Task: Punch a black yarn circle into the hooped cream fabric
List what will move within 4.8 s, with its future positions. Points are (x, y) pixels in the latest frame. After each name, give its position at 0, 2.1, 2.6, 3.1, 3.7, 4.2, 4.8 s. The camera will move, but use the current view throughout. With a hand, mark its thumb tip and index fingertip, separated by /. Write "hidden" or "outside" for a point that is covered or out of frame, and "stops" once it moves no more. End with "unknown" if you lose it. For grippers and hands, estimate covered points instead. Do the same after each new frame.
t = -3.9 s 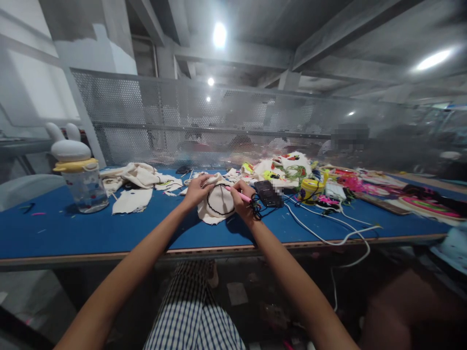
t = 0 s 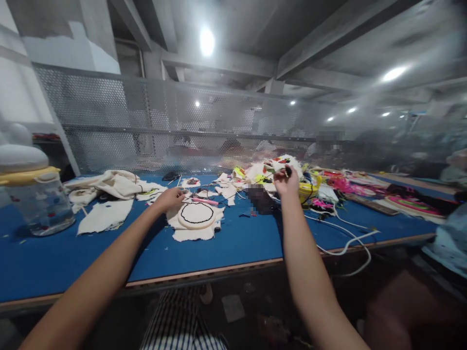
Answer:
black yarn strand: (237, 183) hidden (217, 189) (193, 197) (199, 188) stops

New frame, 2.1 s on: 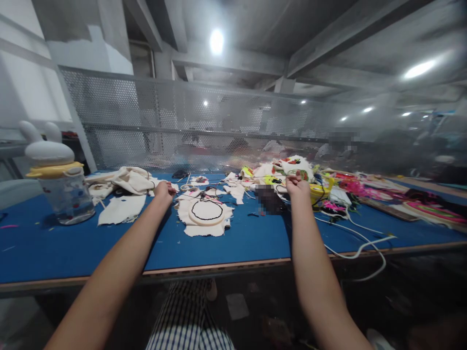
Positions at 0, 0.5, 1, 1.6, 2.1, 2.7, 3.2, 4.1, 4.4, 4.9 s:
black yarn strand: hidden (226, 187) (203, 195) (210, 186) stops

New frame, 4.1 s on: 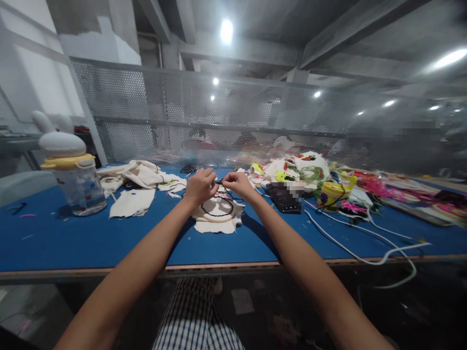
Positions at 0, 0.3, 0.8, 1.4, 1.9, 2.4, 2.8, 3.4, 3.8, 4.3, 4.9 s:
black yarn strand: (220, 183) (222, 181) (221, 182) (221, 183) (221, 183) (220, 183) (220, 181) (226, 182) (229, 182) (226, 183) (222, 185)
left hand: (214, 182)/(214, 185) (218, 178)/(220, 178) (222, 178)/(218, 181) (219, 181)/(220, 181) (217, 181)/(219, 180) (214, 180)/(215, 182) (212, 177)/(213, 179) (176, 170)/(178, 174) (229, 189)/(227, 186) (218, 181)/(217, 187) (219, 179)/(218, 185)
right hand: (223, 183)/(224, 185) (225, 180)/(225, 182) (222, 180)/(223, 179) (222, 182)/(223, 183) (222, 181)/(223, 183) (220, 180)/(225, 184) (221, 177)/(226, 182) (233, 172)/(235, 173) (232, 171)/(232, 171) (233, 175)/(234, 172) (224, 184)/(224, 186)

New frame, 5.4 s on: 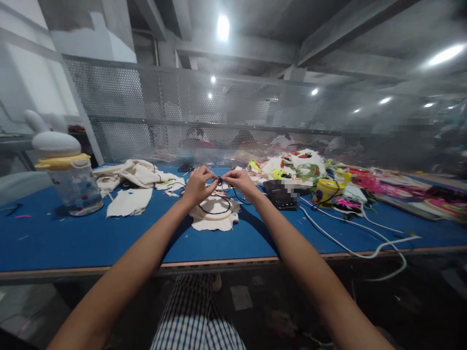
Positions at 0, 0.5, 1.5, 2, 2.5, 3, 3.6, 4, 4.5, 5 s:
black yarn strand: (220, 182) (219, 183) (220, 183) (220, 183) (221, 183) (221, 183) (221, 184) (220, 187) (217, 187) (234, 198)
left hand: (216, 180)/(218, 180) (215, 182)/(215, 184) (217, 182)/(218, 184) (216, 181)/(217, 183) (217, 180)/(218, 183) (216, 180)/(218, 182) (219, 184)/(219, 184) (218, 186)/(219, 188) (217, 188)/(217, 190) (211, 185)/(211, 187)
right hand: (221, 178)/(221, 180) (218, 181)/(220, 183) (221, 180)/(223, 185) (220, 181)/(221, 184) (221, 181)/(225, 184) (224, 180)/(228, 182) (223, 183)/(225, 184) (222, 184)/(225, 188) (219, 179)/(220, 178) (266, 191)/(285, 183)

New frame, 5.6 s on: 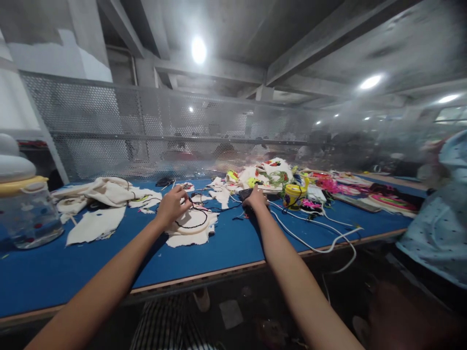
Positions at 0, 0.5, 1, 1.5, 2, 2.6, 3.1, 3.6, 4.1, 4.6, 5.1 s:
black yarn strand: (212, 209) (213, 209) (212, 208) (208, 207) (208, 205) (212, 192) stops
left hand: (188, 199)/(187, 202) (188, 199)/(187, 202) (188, 199)/(187, 202) (190, 200)/(188, 203) (193, 196)/(192, 199) (210, 188)/(211, 191) (209, 190)/(210, 192) (208, 191)/(209, 193) stops
right hand: (243, 205)/(255, 185) (244, 204)/(255, 188) (242, 204)/(250, 189) (240, 205)/(250, 187) (234, 192)/(240, 183) (210, 188)/(213, 188) (213, 190)/(209, 190) (213, 191)/(210, 193) stops

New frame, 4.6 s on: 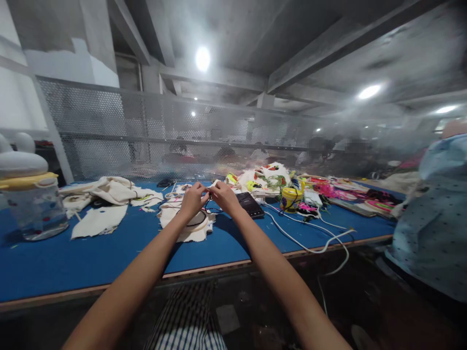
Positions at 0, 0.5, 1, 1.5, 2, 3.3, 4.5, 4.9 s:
black yarn strand: (209, 194) (208, 192) (207, 193) (209, 189) (211, 195) (209, 191) (209, 203) (210, 206)
left hand: (207, 193)/(209, 194) (205, 191)/(206, 194) (204, 189)/(204, 194) (203, 186)/(203, 190) (207, 190)/(207, 194) (208, 189)/(197, 195) (202, 194)/(201, 196) (205, 200)/(202, 203)
right hand: (212, 192)/(210, 194) (209, 193)/(209, 193) (210, 190)/(211, 194) (218, 192)/(221, 193) (208, 190)/(211, 192) (212, 186)/(223, 195) (207, 200)/(209, 201) (212, 204)/(213, 206)

